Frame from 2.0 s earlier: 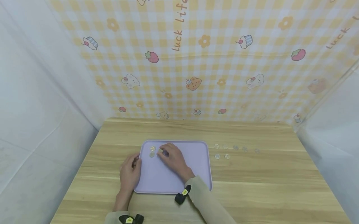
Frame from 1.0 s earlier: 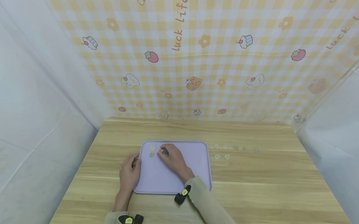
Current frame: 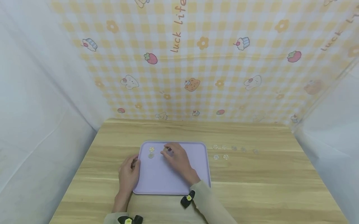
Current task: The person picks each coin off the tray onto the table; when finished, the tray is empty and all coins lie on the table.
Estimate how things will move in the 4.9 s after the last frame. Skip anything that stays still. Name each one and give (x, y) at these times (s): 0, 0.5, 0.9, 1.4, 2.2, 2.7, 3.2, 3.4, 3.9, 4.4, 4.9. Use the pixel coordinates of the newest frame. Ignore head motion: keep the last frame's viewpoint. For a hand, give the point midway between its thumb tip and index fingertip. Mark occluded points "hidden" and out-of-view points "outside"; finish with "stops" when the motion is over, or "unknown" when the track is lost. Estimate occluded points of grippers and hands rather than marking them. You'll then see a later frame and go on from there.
small silver coin: (164, 150) (179, 147) (191, 146) (205, 147) (231, 153) (231, 155) stops
right hand: (161, 150) (175, 147) (188, 147) (203, 148) (229, 154) (230, 157) stops

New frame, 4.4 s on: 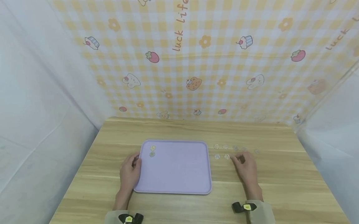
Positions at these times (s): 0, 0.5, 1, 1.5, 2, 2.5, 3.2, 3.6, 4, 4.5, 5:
right hand: (233, 158) (233, 158) (233, 157) (236, 154) (232, 155) (216, 154) (180, 146) (162, 151) (151, 152) (147, 155) (147, 157)

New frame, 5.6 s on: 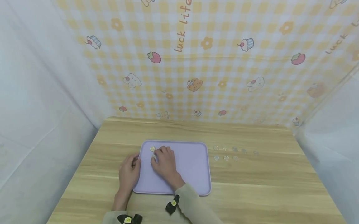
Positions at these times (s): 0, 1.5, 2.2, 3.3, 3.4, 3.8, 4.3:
dull silver coin: (153, 156) (151, 159) (147, 158) (155, 155) (158, 154) (169, 154) (190, 154)
right hand: (151, 157) (147, 161) (144, 160) (151, 156) (155, 155) (167, 155) (187, 156)

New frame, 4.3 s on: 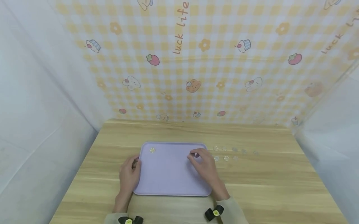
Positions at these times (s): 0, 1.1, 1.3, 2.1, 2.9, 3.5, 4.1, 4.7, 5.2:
dull silver coin: (190, 154) (226, 154) (232, 155) (243, 158) (243, 159) (244, 159) stops
right hand: (186, 157) (224, 156) (231, 156) (243, 158) (241, 160) (242, 161) (246, 158) (221, 156) (201, 151)

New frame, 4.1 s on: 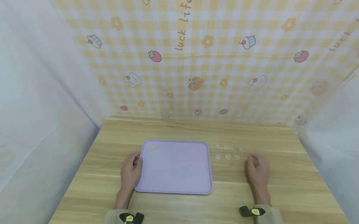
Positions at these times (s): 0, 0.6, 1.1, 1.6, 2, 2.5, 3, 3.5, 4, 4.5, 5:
right hand: (248, 157) (223, 154) (202, 150) (179, 147) (163, 149) (158, 150) (153, 149) (150, 148) (151, 148) (153, 149) (153, 151)

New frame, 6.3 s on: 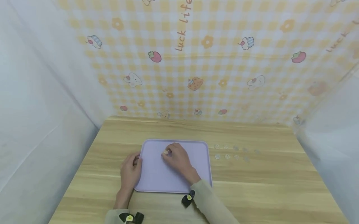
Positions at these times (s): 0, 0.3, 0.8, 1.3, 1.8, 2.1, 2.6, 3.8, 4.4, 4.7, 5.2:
shiny pale gold coin: (165, 152) (170, 152) (182, 151) (198, 149) (218, 151) (230, 153) (244, 156) (257, 158) stops
right hand: (163, 154) (166, 153) (178, 152) (194, 151) (216, 152) (228, 153) (243, 155) (258, 160) (258, 159) (258, 161) (261, 159)

